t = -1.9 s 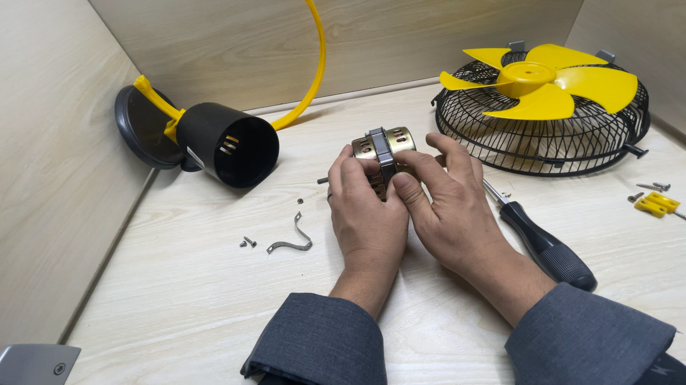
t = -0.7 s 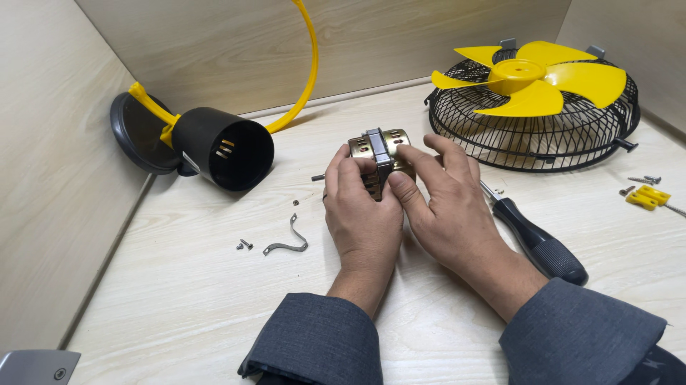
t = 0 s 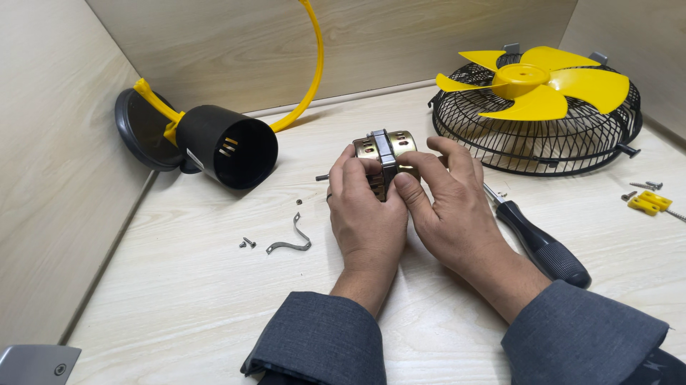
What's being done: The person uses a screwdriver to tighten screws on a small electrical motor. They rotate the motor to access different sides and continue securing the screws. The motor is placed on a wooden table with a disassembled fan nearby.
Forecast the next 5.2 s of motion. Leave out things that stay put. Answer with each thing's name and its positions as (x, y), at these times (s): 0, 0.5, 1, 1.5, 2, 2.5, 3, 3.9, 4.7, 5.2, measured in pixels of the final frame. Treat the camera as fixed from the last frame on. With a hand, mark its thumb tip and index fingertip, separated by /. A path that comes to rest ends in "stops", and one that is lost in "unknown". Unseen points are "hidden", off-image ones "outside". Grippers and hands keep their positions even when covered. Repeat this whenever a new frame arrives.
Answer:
black-handled screwdriver: (526, 231) (526, 231) (526, 231) (526, 231) (526, 231) (526, 231) (526, 209) (535, 206) (491, 202) (491, 201)
left hand: (399, 179)/(378, 170) (398, 179)/(379, 170) (399, 177)/(378, 169) (400, 175)/(379, 173) (413, 189)/(389, 166) (386, 167)/(403, 132) (423, 147)/(398, 125) (424, 164)/(403, 122) (419, 165)/(398, 127) (417, 166)/(397, 127)
right hand: (400, 179)/(400, 163) (400, 179)/(400, 161) (401, 178)/(405, 157) (402, 176)/(404, 163) (410, 170)/(406, 145) (402, 190)/(400, 142) (489, 200)/(499, 172) (549, 234)/(553, 213) (509, 237)/(514, 217) (510, 238)/(514, 218)

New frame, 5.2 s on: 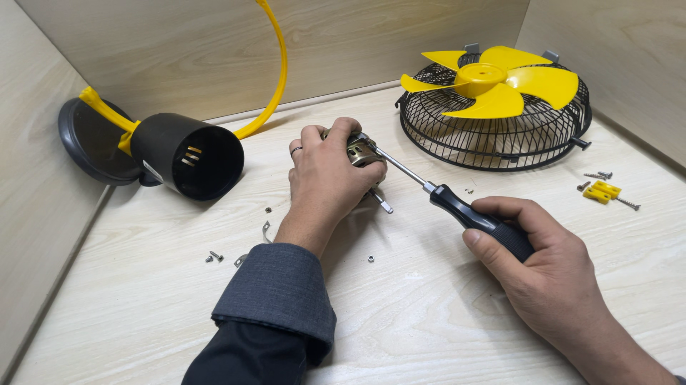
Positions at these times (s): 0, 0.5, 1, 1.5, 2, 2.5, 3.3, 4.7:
right hand: (473, 239)/(477, 219) (474, 234)/(480, 214) (472, 236)/(474, 216) (462, 237)/(468, 213) (463, 243)/(470, 220) (477, 218)/(472, 203) (474, 240)/(483, 214) (491, 240)/(509, 205)

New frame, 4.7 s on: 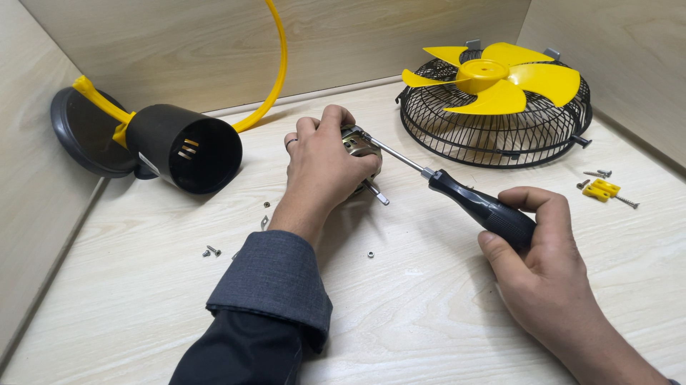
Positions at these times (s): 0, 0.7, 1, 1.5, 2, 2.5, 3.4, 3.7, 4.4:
left hand: (377, 165)/(353, 123) (379, 163)/(354, 123) (378, 162)/(355, 123) (379, 162)/(338, 112) (378, 161)/(336, 113) (378, 162)/(336, 115) (378, 165)/(333, 122) (376, 166)/(334, 126) (374, 165)/(330, 119)
right hand: (490, 236)/(509, 202) (476, 235)/(492, 203) (481, 232)/(493, 204) (481, 234)/(505, 198) (486, 230)/(509, 202) (486, 228)/(499, 212) (477, 238)/(498, 206) (476, 233)/(496, 213) (475, 221)/(483, 204)

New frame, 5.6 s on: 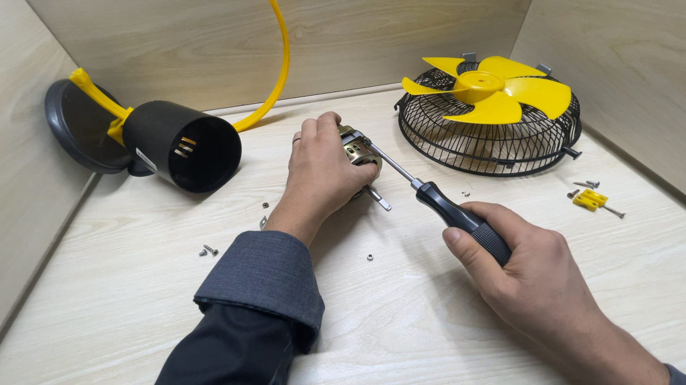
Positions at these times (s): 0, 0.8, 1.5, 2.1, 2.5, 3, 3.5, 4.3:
black-handled screwdriver: (439, 203) (437, 201) (447, 201) (448, 197) (447, 196) (448, 191) stops
left hand: (373, 169)/(334, 122) (371, 171)/(332, 124) (372, 171)/(334, 125) (371, 172)/(334, 125) (372, 172)/(337, 122) (372, 172)/(356, 130) (372, 170)/(351, 131) (372, 169)/(341, 126)
right hand: (446, 236)/(461, 226) (453, 247)/(467, 219) (475, 219)/(471, 211) (478, 222)/(478, 206) (471, 232)/(481, 202) (475, 236)/(471, 209) (486, 231)/(487, 202) (479, 230)/(480, 200)

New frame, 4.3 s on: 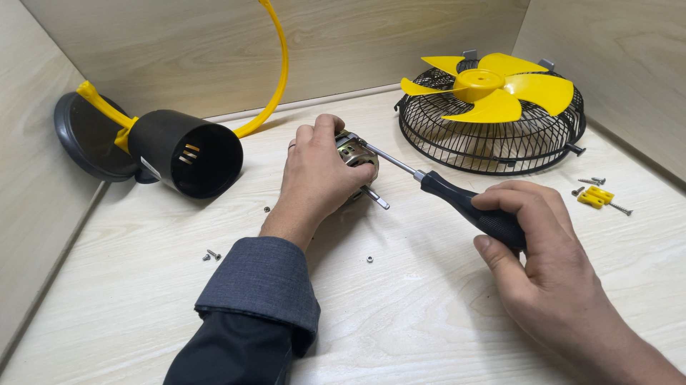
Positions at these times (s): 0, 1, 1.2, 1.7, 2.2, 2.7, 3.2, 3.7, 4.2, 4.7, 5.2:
right hand: (479, 232)/(480, 202) (487, 226)/(487, 207) (478, 238)/(482, 212) (482, 240)/(496, 200) (490, 227)/(509, 199) (494, 219)/(500, 206) (489, 223)/(496, 205) (486, 226)/(505, 201) (494, 227)/(511, 214) (488, 225)/(495, 226) (486, 237)/(505, 216)

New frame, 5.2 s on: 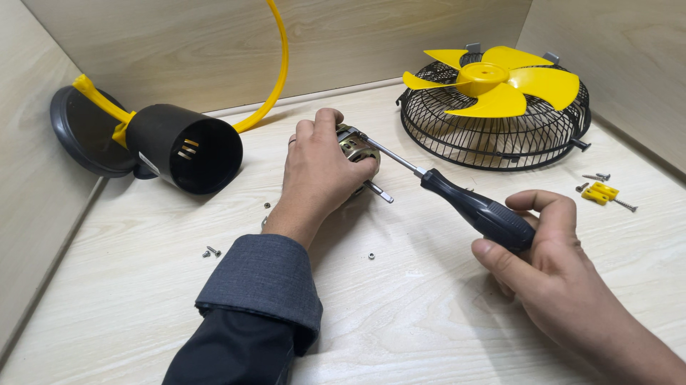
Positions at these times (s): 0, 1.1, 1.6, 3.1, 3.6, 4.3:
black-handled screwdriver: (447, 189) (450, 205) (444, 205) (446, 183) stops
right hand: (489, 230)/(509, 209) (498, 237)/(490, 241) (495, 226)/(485, 234) (491, 214)/(502, 211) (496, 207)/(513, 206) (492, 207)/(504, 211)

